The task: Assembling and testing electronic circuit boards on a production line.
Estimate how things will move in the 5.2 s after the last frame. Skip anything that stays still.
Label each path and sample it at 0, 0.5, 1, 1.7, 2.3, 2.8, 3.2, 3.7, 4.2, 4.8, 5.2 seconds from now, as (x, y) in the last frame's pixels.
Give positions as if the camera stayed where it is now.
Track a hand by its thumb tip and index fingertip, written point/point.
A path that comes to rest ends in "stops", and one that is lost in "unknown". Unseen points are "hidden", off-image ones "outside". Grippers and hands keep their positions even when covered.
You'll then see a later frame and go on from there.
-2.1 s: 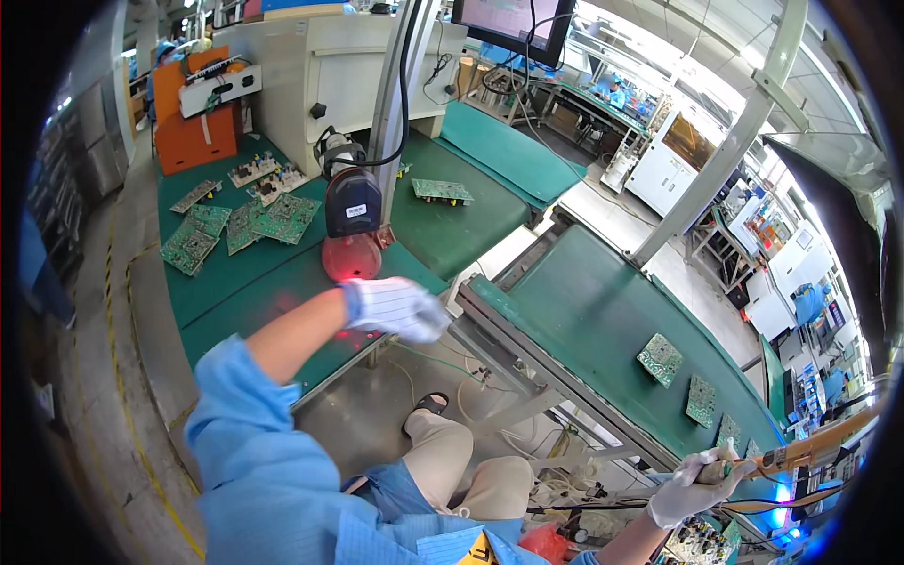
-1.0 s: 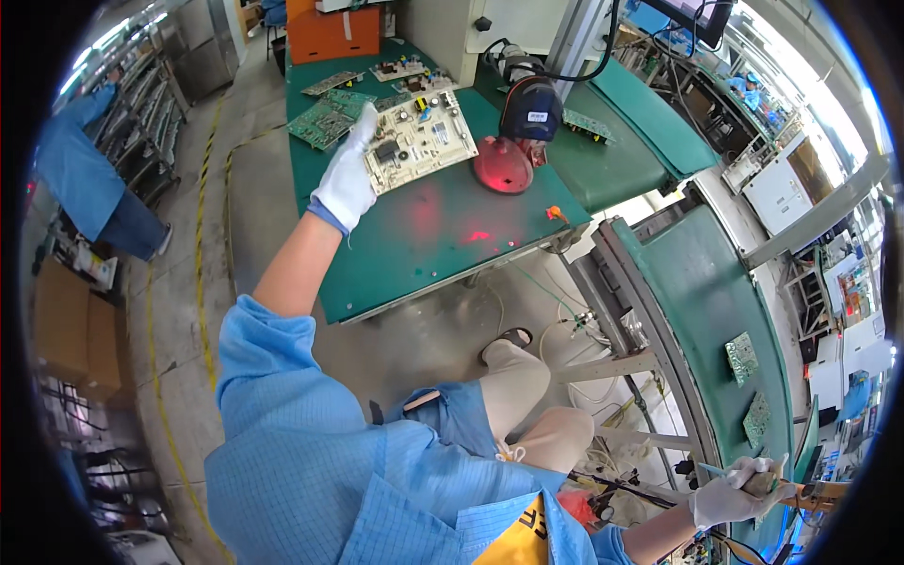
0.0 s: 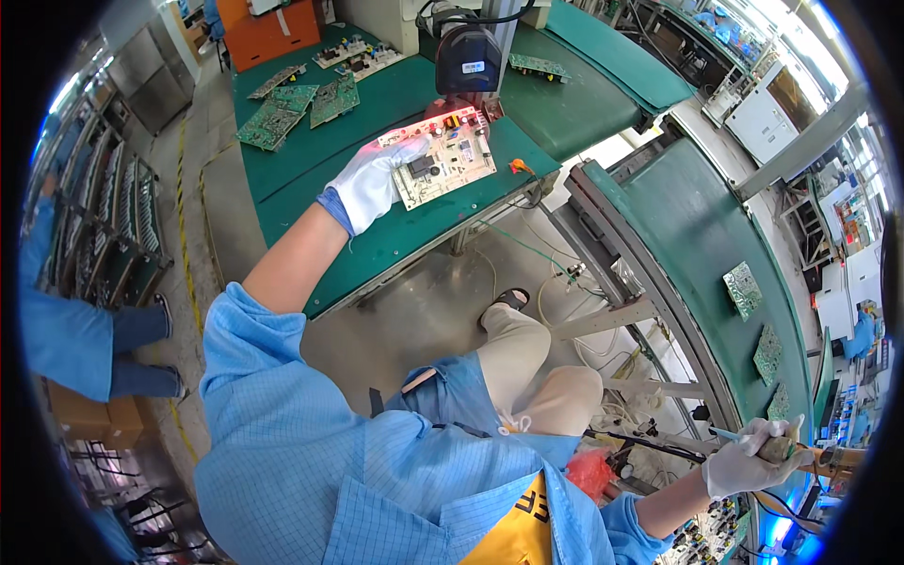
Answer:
cream and green circuit board: (438, 157) (433, 150) (453, 114) (447, 125) (446, 167) (429, 159) (424, 159) (427, 148) (440, 143) (434, 127) (512, 227)
glue dispenser with blue nozzle: (780, 451) (779, 450) (778, 452) (775, 451) (774, 476) stops
left hand: (423, 140)/(437, 134) (421, 130)/(434, 125) (406, 91)/(424, 97) (399, 101)/(416, 104) (414, 135)/(441, 142) (406, 145)/(434, 144) (405, 142)/(432, 147) (411, 126)/(439, 130) (410, 118)/(442, 122) (400, 104)/(433, 118) (494, 207)/(512, 210)
right hand: (803, 454)/(798, 420) (800, 456)/(797, 423) (803, 458)/(798, 412) (802, 458)/(795, 418) (753, 510)/(781, 520) (489, 161)/(486, 166) (479, 156)/(475, 171) (475, 141)/(475, 160) (501, 131)/(484, 143) (565, 230)/(563, 226) (766, 539)/(788, 534)

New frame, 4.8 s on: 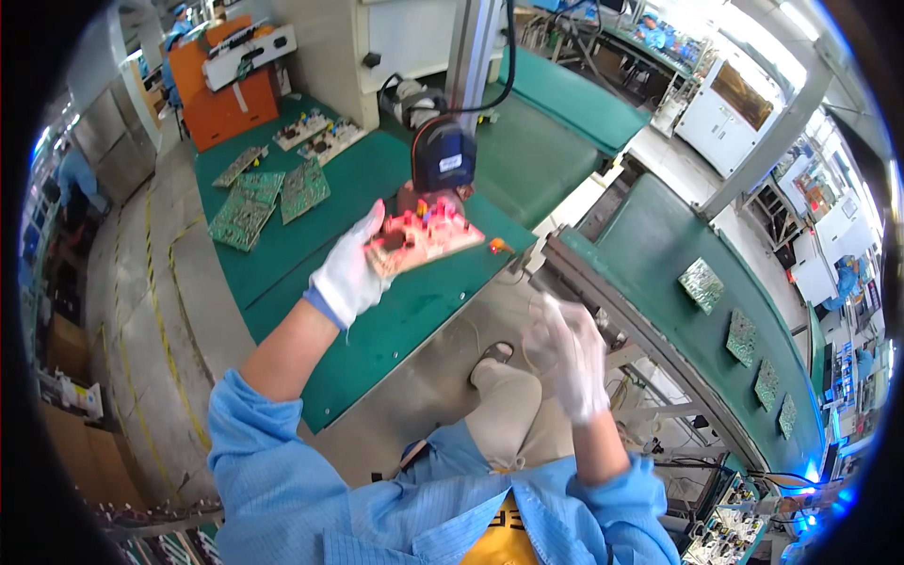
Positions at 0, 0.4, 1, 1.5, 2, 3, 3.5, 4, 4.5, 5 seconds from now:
cream and green circuit board: (422, 234) (514, 338) (632, 418) (692, 446) (699, 456) (669, 458) (668, 451) (660, 445) (657, 441) (611, 218)
glue dispenser with blue nozzle: (767, 487) (767, 487) (787, 441) (781, 431) (779, 446) (778, 442) (778, 442) (777, 445) (776, 449) (782, 431)
left hand: (378, 202)/(412, 212) (492, 311)/(506, 305) (621, 397)/(620, 392) (675, 442)/(676, 420) (684, 455)/(685, 431) (634, 462)/(659, 439) (648, 440)/(653, 421) (641, 412)/(646, 407) (632, 395)/(641, 397) (604, 215)/(608, 197)
right hand: (557, 314)/(554, 308) (782, 524)/(802, 515) (813, 419)/(796, 396) (808, 422)/(792, 390) (809, 451)/(794, 408) (808, 440)/(801, 403) (805, 439)/(789, 401) (805, 456)/(789, 416) (804, 452)/(784, 411) (801, 450)/(796, 414)

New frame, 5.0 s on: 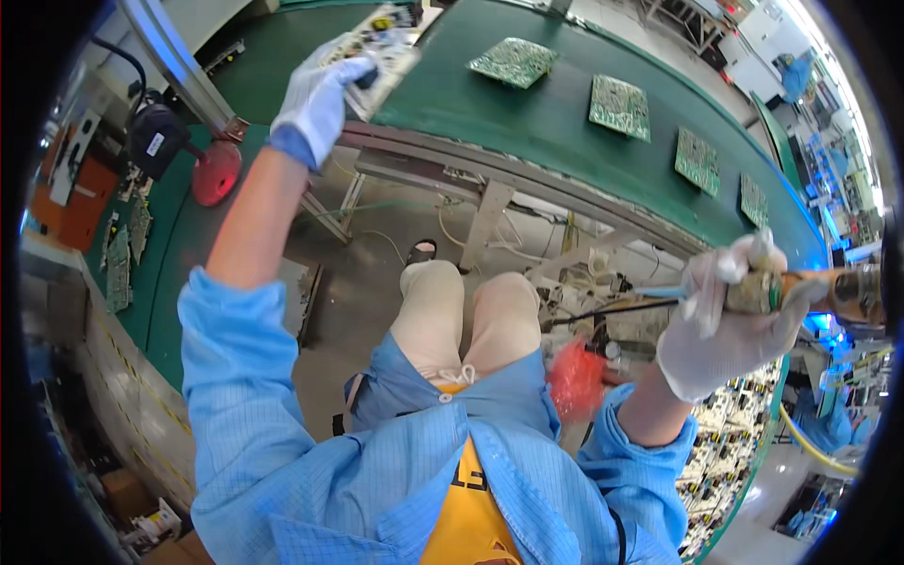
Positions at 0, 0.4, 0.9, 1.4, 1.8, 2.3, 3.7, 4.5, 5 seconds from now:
cream and green circuit board: (376, 59) (246, 82) (236, 69) stops
cream and green circuit board: (513, 62) (513, 62) (527, 52) (322, 184) (224, 213) (216, 217) (495, 352) (553, 383) (539, 356)
glue dispenser with blue nozzle: (759, 292) (764, 310) (758, 319) (762, 304) (766, 288) (769, 284) (754, 280) (742, 316) (748, 312)
left hand: (365, 62)/(370, 40) (323, 70)/(303, 38) (536, 74)/(528, 48) (290, 182)/(321, 148) (193, 217)/(217, 189) (188, 220)/(206, 196) (499, 322)/(534, 269) (548, 350)/(565, 309) (495, 344)/(505, 284)
right hand: (810, 300)/(783, 233) (810, 309)/(773, 276) (803, 324)/(770, 278) (808, 298)/(774, 264) (810, 282)/(770, 232) (815, 277)/(764, 236) (818, 266)/(771, 201) (821, 322)/(755, 225) (818, 321)/(770, 269)

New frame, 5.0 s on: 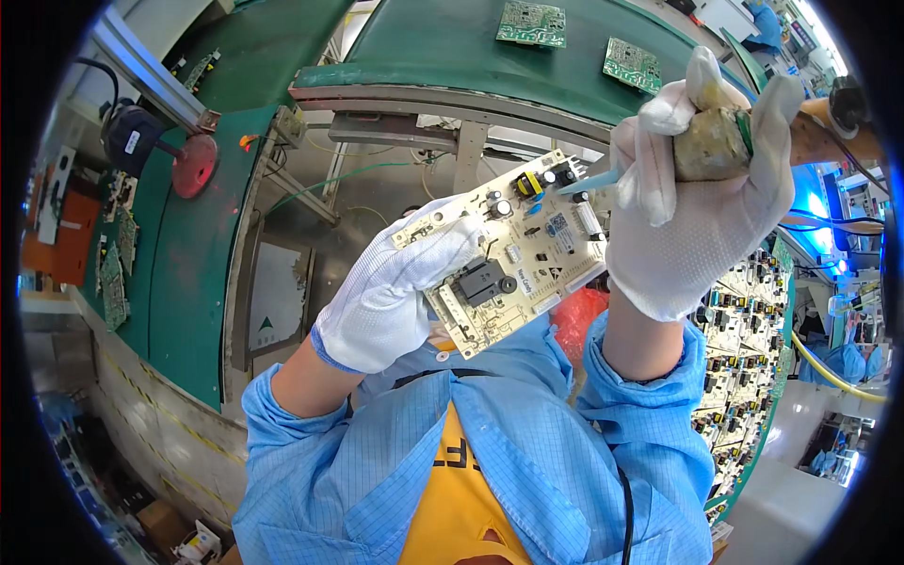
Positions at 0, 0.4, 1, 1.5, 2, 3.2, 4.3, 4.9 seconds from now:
cream and green circuit board: (506, 254) (508, 261) (499, 255) (484, 244) (465, 225) (203, 70) stops
cream and green circuit board: (531, 24) (531, 24) (531, 24) (531, 24) (531, 24) (502, 23) (184, 218) (165, 196)
glue dispenser with blue nozzle: (715, 144) (718, 149) (717, 155) (729, 179) (725, 163) (743, 187) (735, 151) (735, 143)
left hand: (462, 255)/(469, 201) (449, 236)/(468, 200) (440, 227)/(462, 206) (401, 196)/(458, 188) (410, 186)/(466, 165) (529, 49)/(509, 6) (184, 236)/(199, 206) (152, 210)/(160, 195)
right hand: (803, 152)/(713, 78) (805, 143)/(696, 74) (792, 119)/(690, 58) (817, 188)/(698, 96) (721, 150)/(726, 111) (796, 193)/(752, 136) (784, 139)/(716, 80) (786, 135)/(721, 81)

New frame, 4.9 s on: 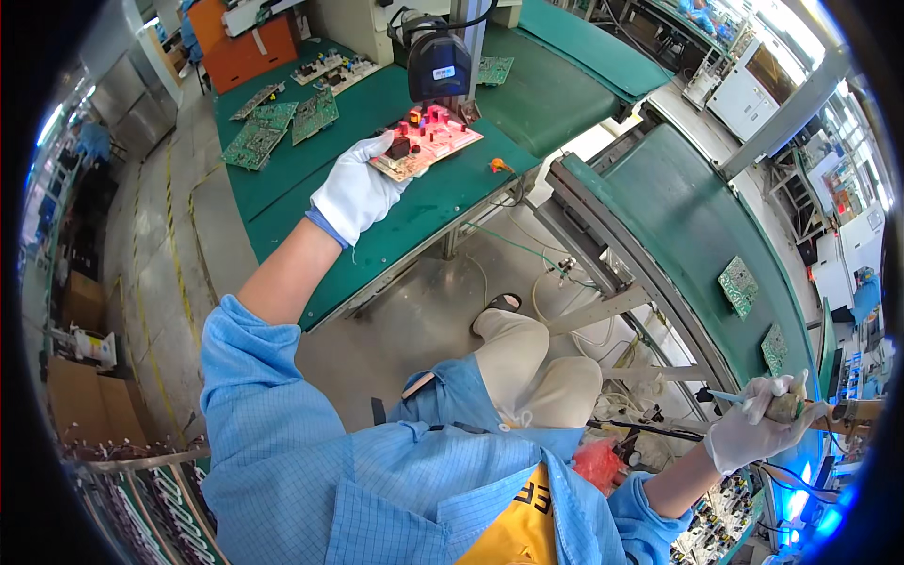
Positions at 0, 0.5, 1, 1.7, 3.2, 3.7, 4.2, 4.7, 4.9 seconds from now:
cream and green circuit board: (424, 143) (473, 182) (677, 377) (681, 409) (653, 402) (645, 391) (644, 391) (643, 340) (650, 269)
glue dispenser with blue nozzle: (785, 408) (778, 410) (782, 397) (777, 409) (779, 412) (783, 416) (779, 423) (777, 420) (776, 427)
left hand: (389, 134)/(403, 129) (449, 176)/(470, 158) (648, 388)/(670, 346) (660, 421)/(676, 379) (639, 388)/(645, 377) (637, 369)/(643, 364) (635, 365)/(650, 360) (639, 355)/(660, 324) (646, 272)/(668, 242)
right hand: (813, 415)/(801, 372) (788, 412)/(803, 387) (816, 401)/(805, 359) (812, 427)/(797, 369) (808, 427)/(795, 380) (812, 433)/(797, 374) (808, 449)/(801, 384) (797, 432)/(797, 398) (797, 430)/(793, 401)

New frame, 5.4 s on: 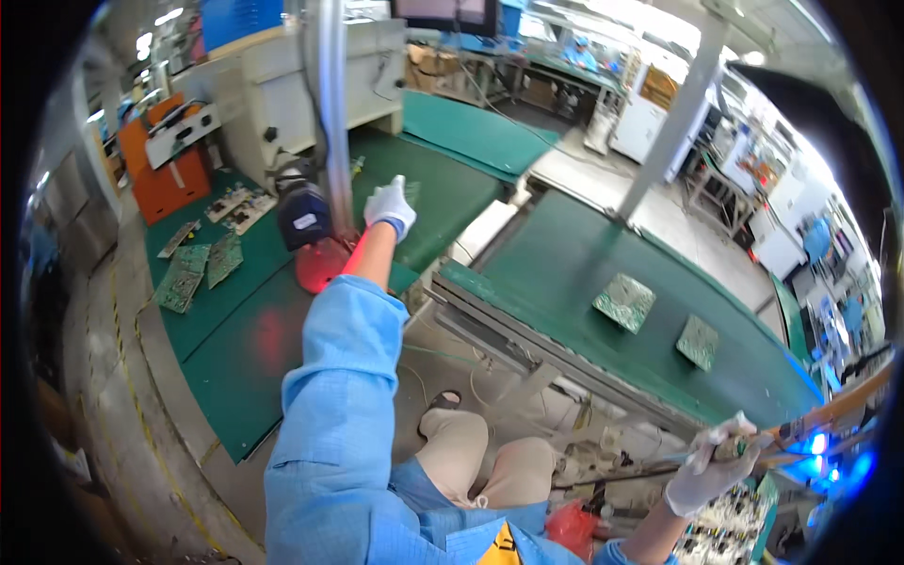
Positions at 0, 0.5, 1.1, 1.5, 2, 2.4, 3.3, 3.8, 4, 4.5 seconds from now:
cream and green circuit board: (404, 194) (366, 192) stops
cream and green circuit board: (624, 302) (626, 297) (463, 332) (318, 320) (303, 317) (300, 302) (506, 410) (592, 451) (597, 464) (592, 477)
glue dispenser with blue nozzle: (733, 448) (729, 457) (728, 445) (734, 442) (734, 439) (735, 440) (721, 427) (708, 453) (709, 447) (706, 440)
left hand: (403, 204)/(400, 177) (630, 333)/(635, 288) (437, 307)/(467, 301) (301, 318)/(318, 299) (286, 310)/(303, 294) (272, 285)/(296, 279) (497, 403)/(523, 380) (584, 458)/(603, 422) (586, 474)/(608, 434) (572, 486)/(593, 452)
right hand: (758, 442)/(745, 417) (765, 457)/(743, 426) (760, 440)/(743, 414) (767, 429)/(740, 409) (767, 431)/(738, 400) (767, 433)/(735, 411) (762, 409)/(736, 371) (749, 433)/(723, 404) (738, 427)/(720, 396) (754, 429)/(722, 386)

